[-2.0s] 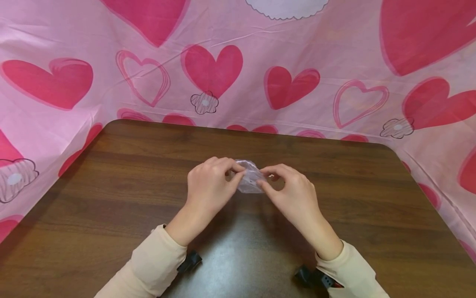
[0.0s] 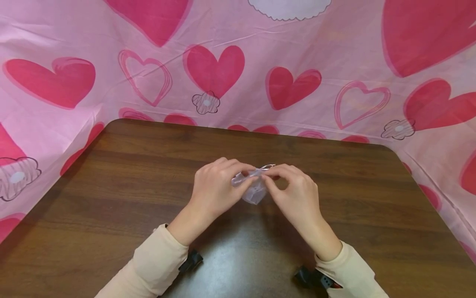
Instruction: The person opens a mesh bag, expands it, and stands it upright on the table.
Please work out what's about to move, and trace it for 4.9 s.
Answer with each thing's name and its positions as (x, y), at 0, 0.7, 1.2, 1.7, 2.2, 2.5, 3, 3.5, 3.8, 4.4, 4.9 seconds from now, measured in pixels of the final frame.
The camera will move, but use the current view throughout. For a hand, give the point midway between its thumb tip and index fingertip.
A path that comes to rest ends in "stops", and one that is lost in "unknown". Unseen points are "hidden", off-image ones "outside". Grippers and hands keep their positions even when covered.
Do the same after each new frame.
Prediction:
sheer lavender mesh drawstring bag: (254, 185) (253, 181) (256, 178) (255, 177) (255, 178) (256, 180) (256, 184) (250, 180) (250, 175) (254, 184) (252, 184)
left hand: (254, 174) (247, 171) (250, 173) (247, 174) (246, 174) (245, 177) (250, 175) (243, 170) (241, 167) (253, 174) (247, 171)

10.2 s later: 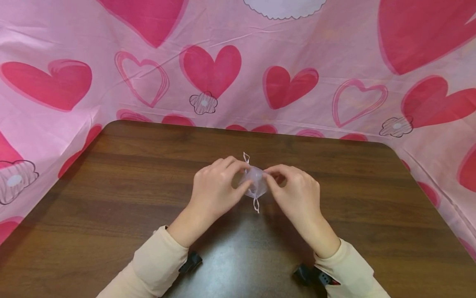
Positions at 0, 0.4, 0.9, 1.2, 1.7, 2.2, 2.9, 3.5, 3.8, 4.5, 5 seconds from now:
sheer lavender mesh drawstring bag: (254, 182) (252, 187) (249, 181) (249, 179) (248, 177) (248, 179) (247, 169) (257, 166) (258, 171) (250, 201) (248, 202)
left hand: (250, 175) (252, 175) (242, 169) (239, 168) (236, 166) (238, 168) (232, 159) (237, 165) (232, 166) (242, 181) (245, 188)
right hand: (266, 174) (262, 178) (261, 183) (261, 181) (257, 182) (260, 177) (268, 172) (278, 165) (277, 169) (262, 193) (259, 194)

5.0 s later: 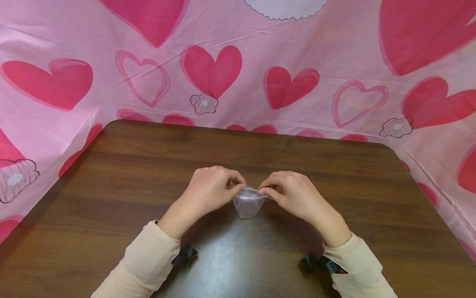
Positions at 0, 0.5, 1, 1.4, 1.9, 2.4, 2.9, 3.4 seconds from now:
left hand: (245, 188) (247, 190) (245, 192) (239, 192) (237, 191) (238, 192) (242, 187) (236, 183)

